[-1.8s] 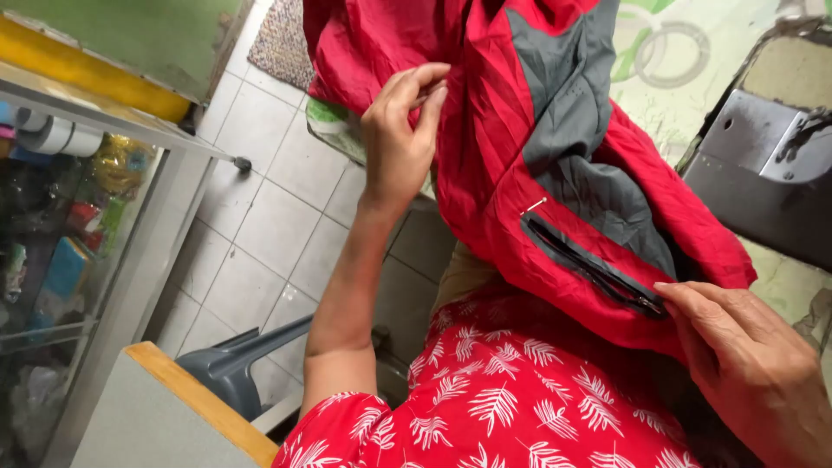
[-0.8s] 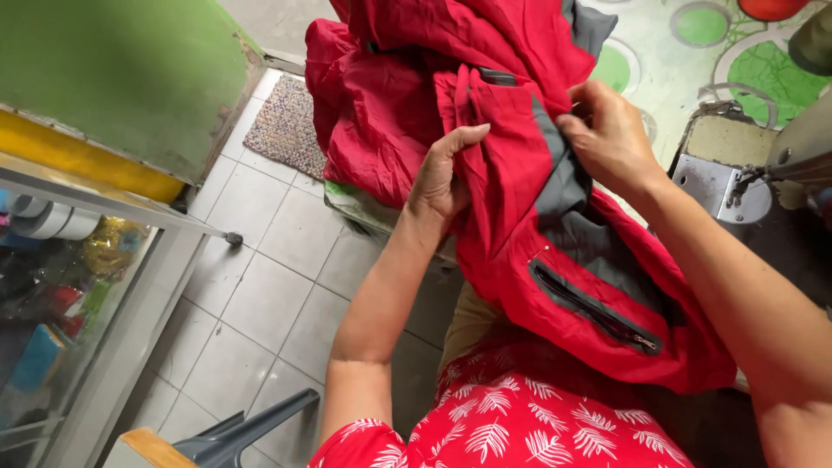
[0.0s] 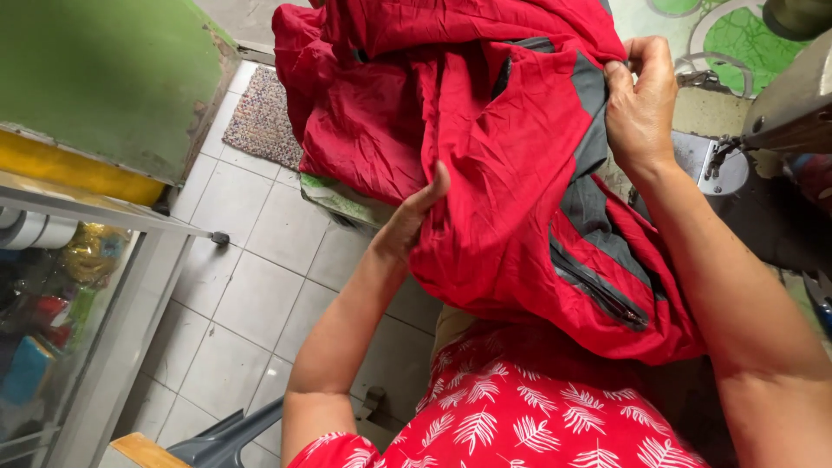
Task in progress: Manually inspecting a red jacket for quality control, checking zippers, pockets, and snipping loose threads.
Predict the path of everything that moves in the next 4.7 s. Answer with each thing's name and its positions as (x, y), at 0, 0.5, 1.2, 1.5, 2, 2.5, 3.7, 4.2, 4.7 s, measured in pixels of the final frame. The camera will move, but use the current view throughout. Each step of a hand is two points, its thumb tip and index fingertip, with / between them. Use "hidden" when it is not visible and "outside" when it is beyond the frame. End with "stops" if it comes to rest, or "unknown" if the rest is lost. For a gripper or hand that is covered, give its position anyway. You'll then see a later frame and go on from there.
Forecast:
red and grey jacket: (507, 162) (507, 157) (455, 139) (480, 125) (513, 123) (548, 121) (488, 130) (479, 187) (477, 174)
left hand: (444, 165)/(495, 172) (422, 185)/(470, 171) (627, 203)/(589, 150) (592, 273)/(581, 180) (519, 197)/(528, 176) (518, 152)/(526, 150) (478, 209)/(524, 188) (459, 214)/(469, 206) (490, 225)/(491, 206)
right hand: (614, 62)/(617, 55) (620, 68)/(623, 57) (487, 164)/(504, 36) (589, 72)/(596, 48) unknown

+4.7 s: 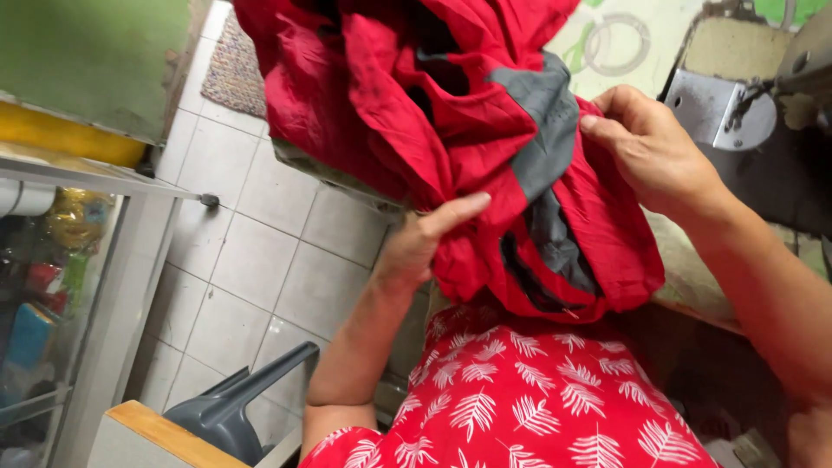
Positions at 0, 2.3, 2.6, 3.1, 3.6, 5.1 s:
red and grey jacket: (468, 137) (472, 111) (471, 127) (488, 137) (506, 147) (520, 164)
left hand: (482, 197)/(485, 174) (447, 156)/(455, 148) (444, 168)/(460, 144) (387, 180)/(388, 155) (447, 207)/(450, 178) (321, 211)/(377, 167)
right hand: (584, 123)/(588, 130) (525, 19)/(570, 2) (538, 158)/(562, 101) unknown

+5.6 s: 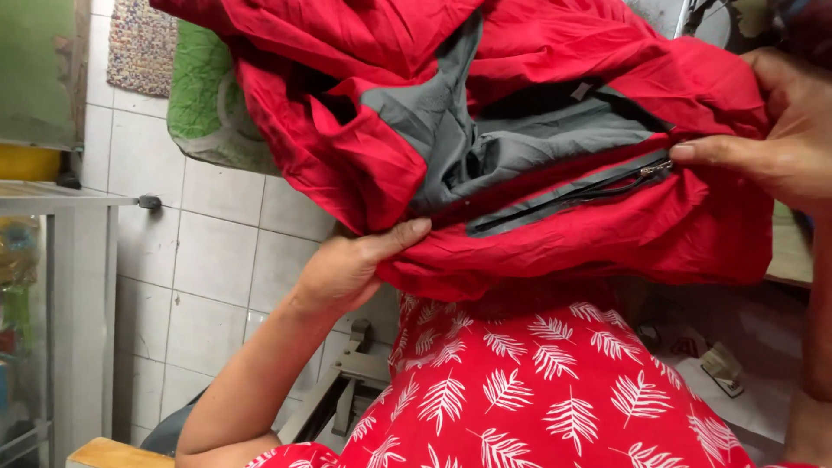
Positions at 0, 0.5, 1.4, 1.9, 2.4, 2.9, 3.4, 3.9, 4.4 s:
red and grey jacket: (487, 137) (491, 142) (506, 141) (507, 141) (513, 136) (516, 138) (527, 138) stops
left hand: (424, 225)/(438, 208) (441, 229)/(445, 202) (449, 244)/(482, 215) (489, 211)/(471, 169) (478, 214)/(482, 189) (483, 215)/(476, 220) (506, 210)/(511, 198) (513, 210)/(517, 215) (505, 219)/(513, 217)
right hand: (676, 150)/(708, 92) (690, 163)/(721, 98) (696, 167)/(679, 130) (697, 172)/(711, 104) (702, 174)/(730, 94) (704, 177)/(740, 99) (703, 180)/(736, 97) (708, 182)/(727, 90) (712, 182)/(725, 85)

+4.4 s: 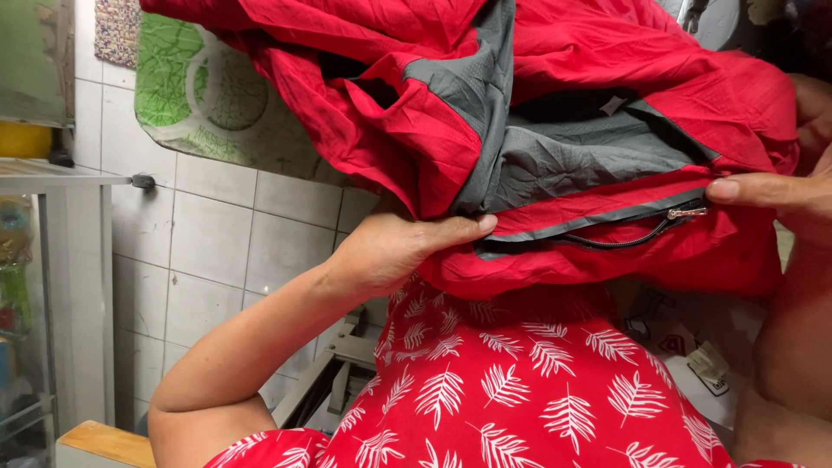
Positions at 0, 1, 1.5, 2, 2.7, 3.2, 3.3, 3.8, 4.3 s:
red and grey jacket: (514, 137) (511, 139) (506, 141) (501, 143) (503, 146) (502, 150) (501, 151) (504, 147) (503, 138)
left hand: (482, 226)/(494, 221) (437, 238)/(482, 212) (445, 229)/(472, 209) (425, 247)/(464, 222) (453, 225)/(455, 210) (460, 213)/(460, 195) (458, 212)/(457, 195) (459, 208)/(464, 195) (457, 228)/(487, 224)
right hand: (710, 187)/(731, 80) (704, 188)/(728, 102) (702, 194)/(723, 119) (694, 204)/(718, 141) (679, 208)/(738, 127) (697, 205)/(729, 167) (654, 216)/(653, 203) (592, 226)/(576, 213) (577, 186)/(590, 138)

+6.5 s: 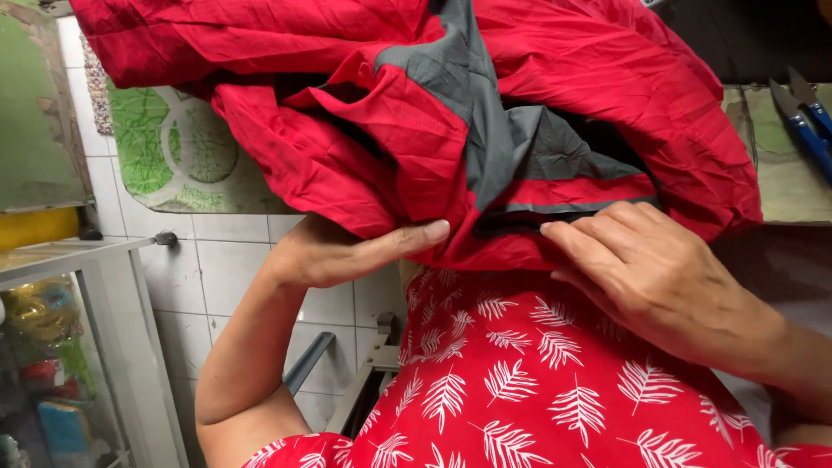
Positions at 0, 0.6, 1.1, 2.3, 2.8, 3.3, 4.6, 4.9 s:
red and grey jacket: (487, 124) (484, 143) (485, 133) (632, 56) (582, 67) (537, 76) (416, 123) (420, 126)
left hand: (444, 231)/(454, 190) (443, 193)/(462, 154) (390, 202)/(414, 171) unknown
right hand: (562, 267)/(553, 232) (558, 298)/(583, 251) (574, 301)/(603, 252) (728, 100)/(789, 84) unknown

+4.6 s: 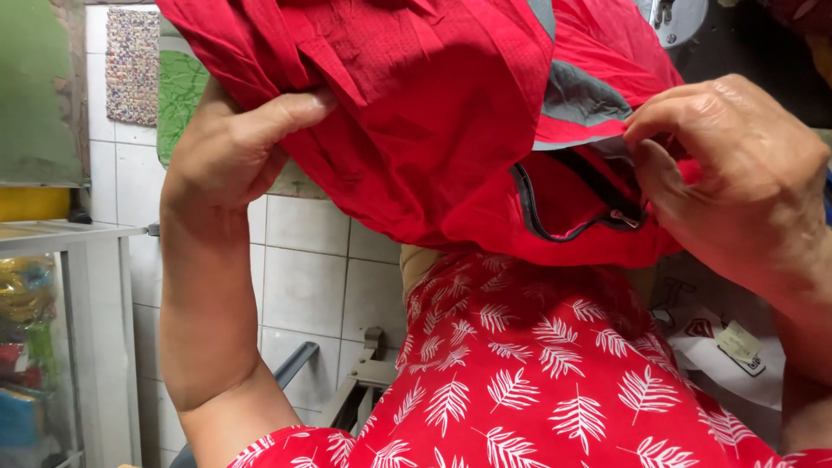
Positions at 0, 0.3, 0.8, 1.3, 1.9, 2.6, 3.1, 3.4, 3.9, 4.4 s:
red and grey jacket: (468, 117) (472, 119) (460, 98) (453, 80) (459, 71) (464, 72) (467, 72) (477, 58) (477, 66) (481, 69)
left hand: (326, 102)/(323, 53) (352, 113)/(262, 161) (520, 187)/(529, 178) (522, 108)/(518, 142) (523, 103)/(518, 139) (549, 117)/(536, 141) (549, 124)/(540, 144) (531, 108)/(536, 128) (456, 113)/(498, 91) (441, 129)/(493, 101)
right hand: (652, 129)/(635, 132) (645, 124)/(631, 137) (618, 145)/(611, 150) (608, 186)/(613, 175) (614, 199)/(612, 183) (637, 185)/(629, 183) (629, 192)/(622, 184) (629, 191)/(619, 176) (624, 196)/(599, 168) (633, 217)/(592, 184)

